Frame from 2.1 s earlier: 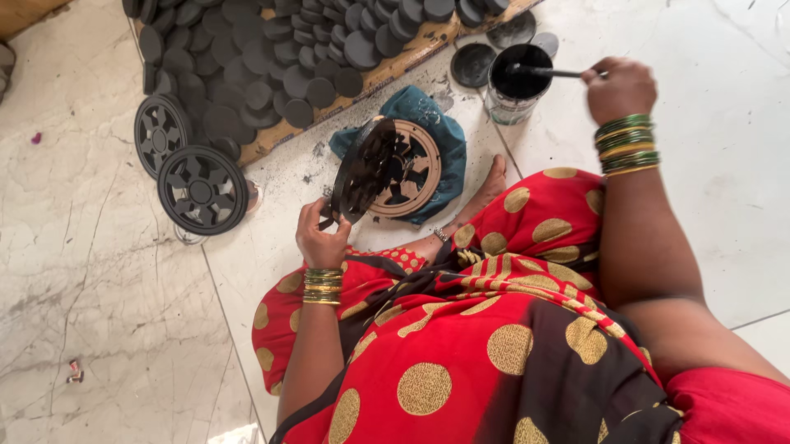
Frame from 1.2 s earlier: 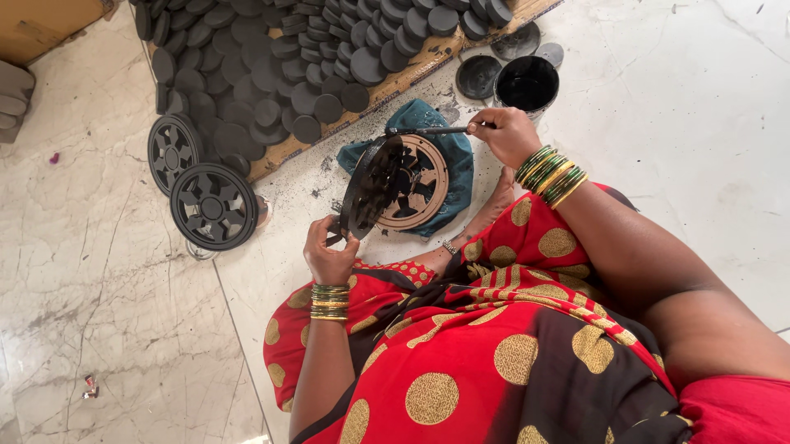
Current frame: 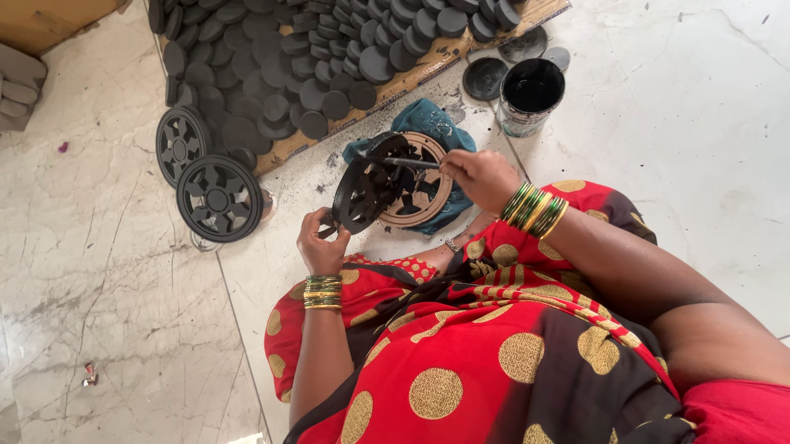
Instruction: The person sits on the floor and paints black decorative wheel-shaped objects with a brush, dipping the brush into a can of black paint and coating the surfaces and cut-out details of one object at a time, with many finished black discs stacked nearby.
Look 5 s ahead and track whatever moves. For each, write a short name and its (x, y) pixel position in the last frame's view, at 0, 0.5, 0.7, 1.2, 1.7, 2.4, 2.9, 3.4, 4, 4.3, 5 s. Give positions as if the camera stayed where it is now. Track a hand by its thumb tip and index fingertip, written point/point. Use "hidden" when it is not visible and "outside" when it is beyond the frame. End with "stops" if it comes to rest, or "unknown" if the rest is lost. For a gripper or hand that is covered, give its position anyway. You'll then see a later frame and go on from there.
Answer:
black wheel-shaped disc with cut-outs: (372, 184) (363, 178) (358, 177) (352, 175) (351, 176) (361, 179) (378, 164) (380, 166) (387, 164) (387, 164) (384, 158)
thin black paintbrush: (417, 164) (385, 165) (406, 155) (367, 171) (380, 167) (405, 161) (415, 151) (414, 161) (415, 154) (421, 155) (419, 169)
left hand: (343, 226)/(332, 209) (337, 219)/(324, 203) (334, 218)/(321, 202) (329, 214)/(316, 200) (330, 214)/(315, 201) (338, 219)/(325, 204) (357, 217)/(343, 203) (366, 213)/(338, 192) (359, 172)/(347, 161) (356, 172)/(346, 163) (349, 159)/(339, 152)
right hand: (445, 168)/(447, 168) (421, 191)/(428, 186) (427, 177)/(435, 176) (400, 193)/(407, 190) (406, 192)/(413, 189) (424, 168)/(420, 178) (434, 162)/(428, 172) (435, 170)/(428, 176) (435, 164)/(429, 170) (440, 167)/(438, 167) (447, 184)/(452, 182)

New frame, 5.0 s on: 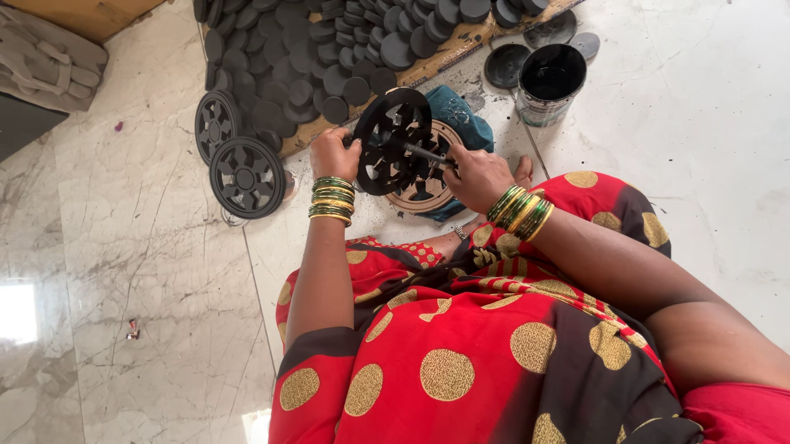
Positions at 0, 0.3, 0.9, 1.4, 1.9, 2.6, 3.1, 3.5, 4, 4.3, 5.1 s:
thin black paintbrush: (423, 153) (408, 161) (404, 157) (401, 160) (414, 148) (416, 156) (408, 174) (419, 178) (417, 187) stops
right hand: (449, 169)/(456, 168) (429, 176)/(430, 167) (423, 170)/(427, 162) (422, 177)/(429, 170) (430, 165)/(438, 160) (442, 172)/(434, 154) (435, 188)/(427, 173) (433, 189)/(442, 189) (429, 196)/(434, 191) (431, 194)/(434, 188) (427, 189)/(425, 183)

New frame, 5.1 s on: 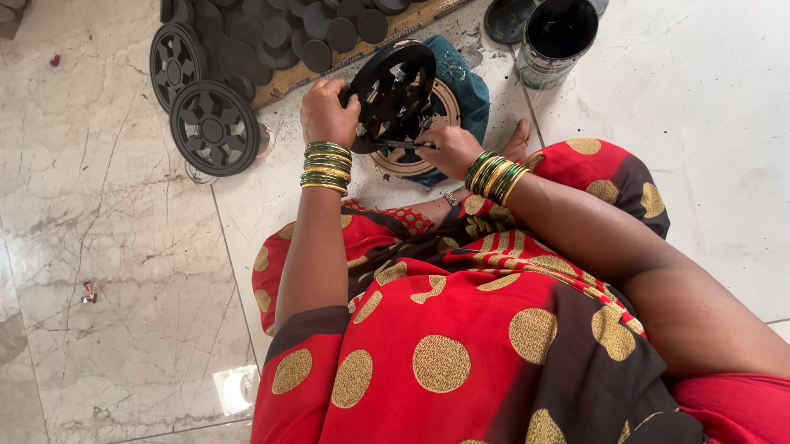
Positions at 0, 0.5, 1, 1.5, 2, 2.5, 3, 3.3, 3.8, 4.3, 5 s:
thin black paintbrush: (406, 144) (413, 146) (416, 143) (420, 129) (420, 127) (428, 124) (426, 103) (424, 97) (429, 101) (435, 100) (442, 86)
right hand: (422, 150)/(419, 144) (426, 153)/(427, 148) (435, 153)/(440, 152) (448, 139)/(444, 134) (447, 136)/(441, 131) (459, 137)/(453, 133) (452, 118)/(455, 121) (452, 111)/(454, 114) (460, 115)/(457, 115) (466, 108)/(461, 110) (465, 95)/(463, 102)

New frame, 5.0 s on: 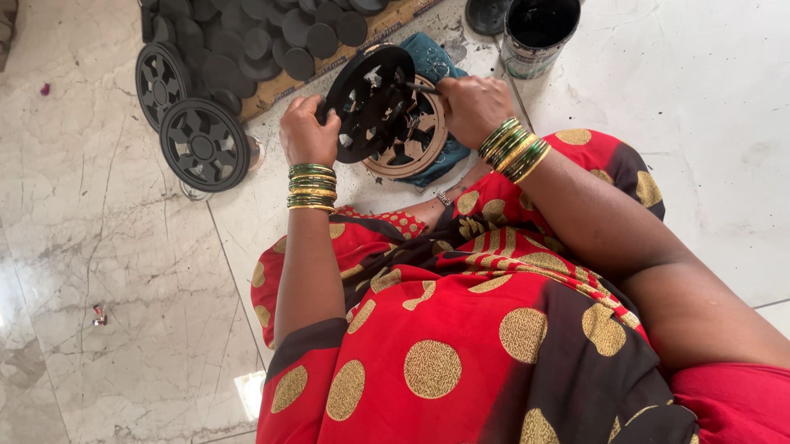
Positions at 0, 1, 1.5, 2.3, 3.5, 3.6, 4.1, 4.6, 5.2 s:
thin black paintbrush: (422, 88) (420, 90) (412, 101) (417, 111) (417, 84) (412, 92) (411, 90) (421, 81) (407, 95)
right hand: (446, 95)/(446, 102) (445, 107)/(442, 95) (433, 109)/(437, 113) (432, 110)/(432, 110) (452, 89)/(437, 81) (446, 93)/(432, 88) (439, 90)/(428, 83) (448, 85)/(436, 76) (432, 98)/(425, 93)

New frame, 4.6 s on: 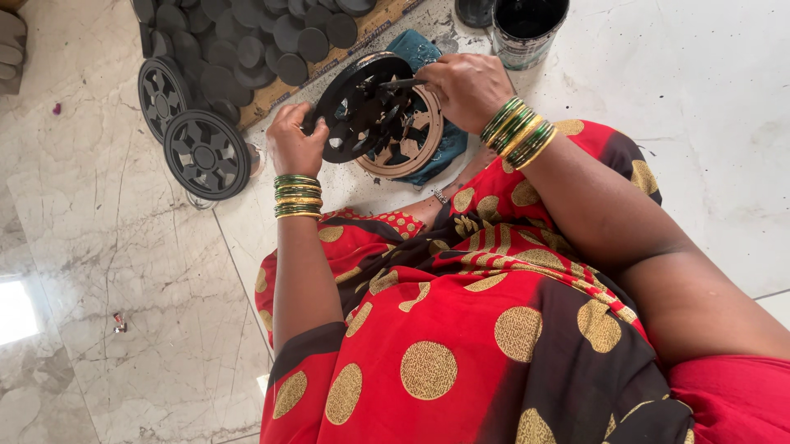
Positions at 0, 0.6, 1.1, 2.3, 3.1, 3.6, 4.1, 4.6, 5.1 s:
black wheel-shaped disc with cut-outs: (363, 109) (358, 110) (357, 110) (353, 113) (345, 119) (343, 122) (347, 122) (350, 117) (351, 117)
thin black paintbrush: (405, 83) (392, 98) (390, 94) (544, 8) (543, 14) (542, 20) outside (478, 3) (410, 78)
left hand: (321, 121)/(310, 105) (317, 125)/(305, 111) (314, 129)/(305, 116) (314, 135)/(304, 124) (311, 137)/(297, 126) stops
right hand: (431, 85)/(420, 76) (416, 99)/(410, 95) (417, 95)/(416, 91) outside outside outside outside outside (430, 64)/(429, 68)

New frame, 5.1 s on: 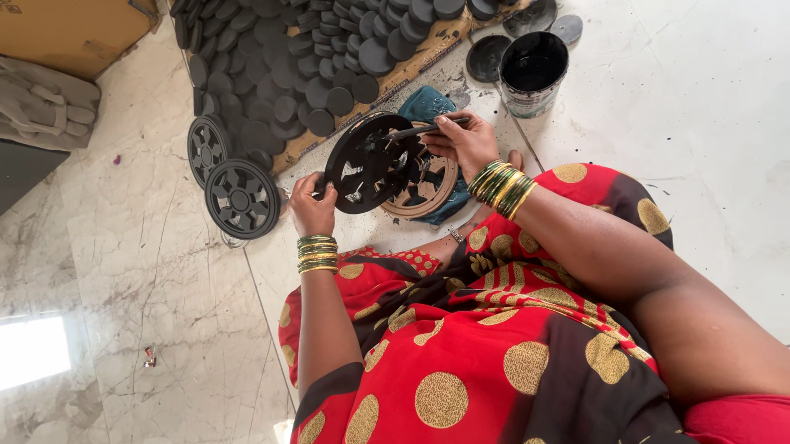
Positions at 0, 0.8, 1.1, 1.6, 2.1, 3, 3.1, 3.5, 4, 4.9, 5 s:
thin black paintbrush: (425, 128) (418, 134) (402, 166) (386, 169) (381, 175) (404, 156) (396, 153) (399, 149) (409, 134) (406, 114) (423, 105)
left hand: (331, 185)/(321, 174) (334, 183)/(324, 173) (333, 180)/(323, 171) (334, 178)/(324, 170) (338, 169)/(328, 161) (335, 166)/(325, 158) (335, 166)/(324, 159) (335, 167)/(324, 160) (337, 170)/(326, 162) (346, 172)/(336, 163) (348, 173)/(337, 163)
right hand: (442, 117)/(441, 120) (429, 129)/(428, 127) (414, 167)/(414, 159) (406, 177)/(403, 169) (412, 193)/(400, 186) (413, 167)/(411, 161) (410, 165)/(406, 156) (414, 157)/(410, 149) (418, 141)/(416, 133) (425, 116)/(423, 111) (441, 99)/(439, 95)

